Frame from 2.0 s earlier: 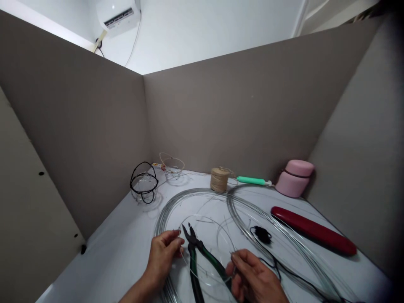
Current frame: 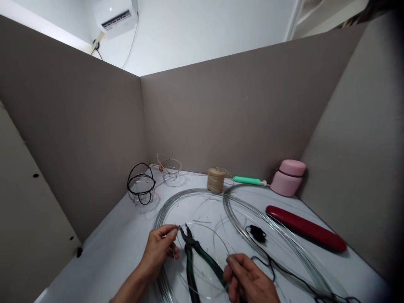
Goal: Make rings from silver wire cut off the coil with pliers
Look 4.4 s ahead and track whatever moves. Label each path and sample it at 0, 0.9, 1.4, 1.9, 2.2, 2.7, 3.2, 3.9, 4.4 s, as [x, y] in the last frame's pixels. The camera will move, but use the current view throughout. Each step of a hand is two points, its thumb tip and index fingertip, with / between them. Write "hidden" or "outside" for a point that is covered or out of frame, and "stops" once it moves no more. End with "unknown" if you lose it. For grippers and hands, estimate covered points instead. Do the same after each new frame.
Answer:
silver wire ring: [203, 256] [196, 247] [191, 240] [198, 247] [204, 245] [204, 253] [201, 251] [204, 248] [179, 242]
left hand: [177, 228]/[179, 229] [173, 223]/[173, 228] [170, 222]/[170, 227] [173, 223]/[175, 227] [178, 226]/[181, 228] [174, 226]/[175, 233] [179, 230]/[180, 228] [180, 230]/[179, 226] [157, 224]/[156, 219]
right hand: [226, 254]/[227, 267] [220, 261]/[213, 256] [207, 280]/[201, 273] [218, 262]/[214, 259] [226, 256]/[224, 260] [228, 260]/[230, 270] [223, 260]/[225, 274] [229, 258]/[227, 262] [228, 263]/[224, 270]

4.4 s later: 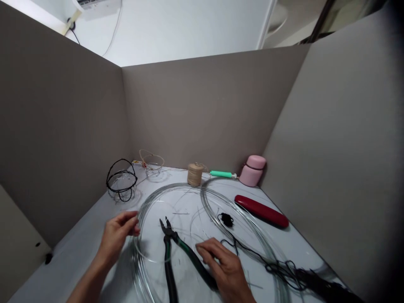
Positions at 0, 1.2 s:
silver wire ring: [158, 232] [169, 241]
left hand: [137, 218]/[137, 213] [151, 218]/[154, 208]
right hand: [200, 246]/[197, 252] [191, 249]/[191, 266]

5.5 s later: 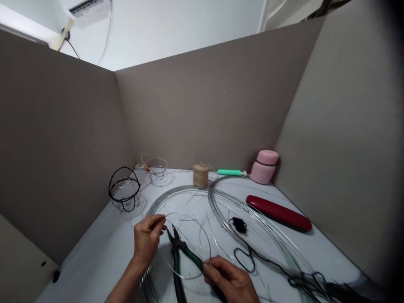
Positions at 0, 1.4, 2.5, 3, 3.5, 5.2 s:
silver wire ring: [185, 246] hidden [130, 247] stops
cut length of silver wire: hidden [235, 257] hidden hidden [198, 244] [217, 241]
right hand: [206, 263]/[206, 275] [237, 245]/[237, 249] unknown

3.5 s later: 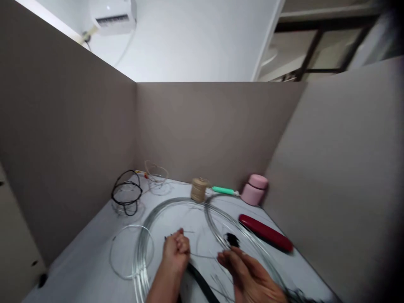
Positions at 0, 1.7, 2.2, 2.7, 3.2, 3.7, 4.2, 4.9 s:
cut length of silver wire: [205, 256] [220, 255] [214, 247] [213, 249] [209, 249] [204, 241] [203, 251] [203, 246]
left hand: [185, 230]/[179, 234] [208, 236]/[200, 238] [187, 223]/[183, 227] [180, 220]/[177, 224] [175, 220]/[172, 225] [180, 219]/[178, 225] [182, 220]/[179, 226] [193, 227]/[189, 233]

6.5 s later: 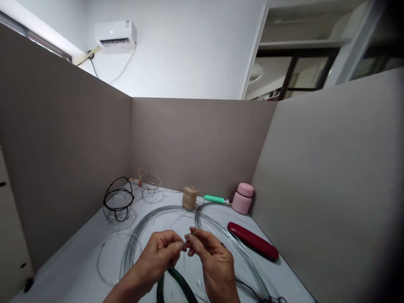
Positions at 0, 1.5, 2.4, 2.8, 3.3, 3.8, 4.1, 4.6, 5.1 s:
cut length of silver wire: [188, 242] [191, 255] [193, 252] [197, 249] [193, 254] [194, 255] [197, 252] [200, 243] [197, 243]
left hand: [186, 241]/[184, 252] [182, 259]/[182, 272] [183, 263]/[181, 276] [184, 263]/[180, 277] [184, 265]/[182, 272] [181, 265]/[181, 277] [182, 272]/[182, 280] [186, 255]/[188, 264] [188, 255]/[187, 267]
right hand: [190, 236]/[190, 232] [192, 247]/[194, 246] [191, 252]/[192, 248] [191, 253]/[193, 248] [191, 252]/[194, 249] [191, 253]/[195, 247] [190, 257]/[195, 251] [192, 248]/[198, 242] [189, 248]/[194, 245]

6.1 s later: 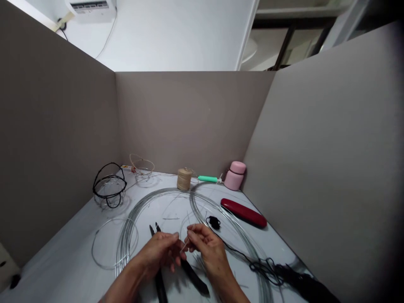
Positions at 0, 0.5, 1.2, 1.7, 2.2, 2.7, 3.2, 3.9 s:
cut length of silver wire: [189, 238] [201, 233] [199, 240] [200, 239] [202, 234] [201, 237] [201, 240] [199, 242]
left hand: [183, 238]/[188, 251] [194, 267]/[196, 265] [197, 268]/[193, 269] [201, 269]/[197, 269] [199, 268]/[194, 268] [192, 249]/[193, 252] [193, 261]/[194, 264] [195, 248]/[195, 262]
right hand: [189, 229]/[188, 229] [203, 221]/[201, 227] [199, 221]/[198, 223] [200, 221]/[197, 221] [201, 218]/[199, 221] [200, 219]/[198, 221] [200, 220]/[197, 223] [199, 223]/[196, 225]

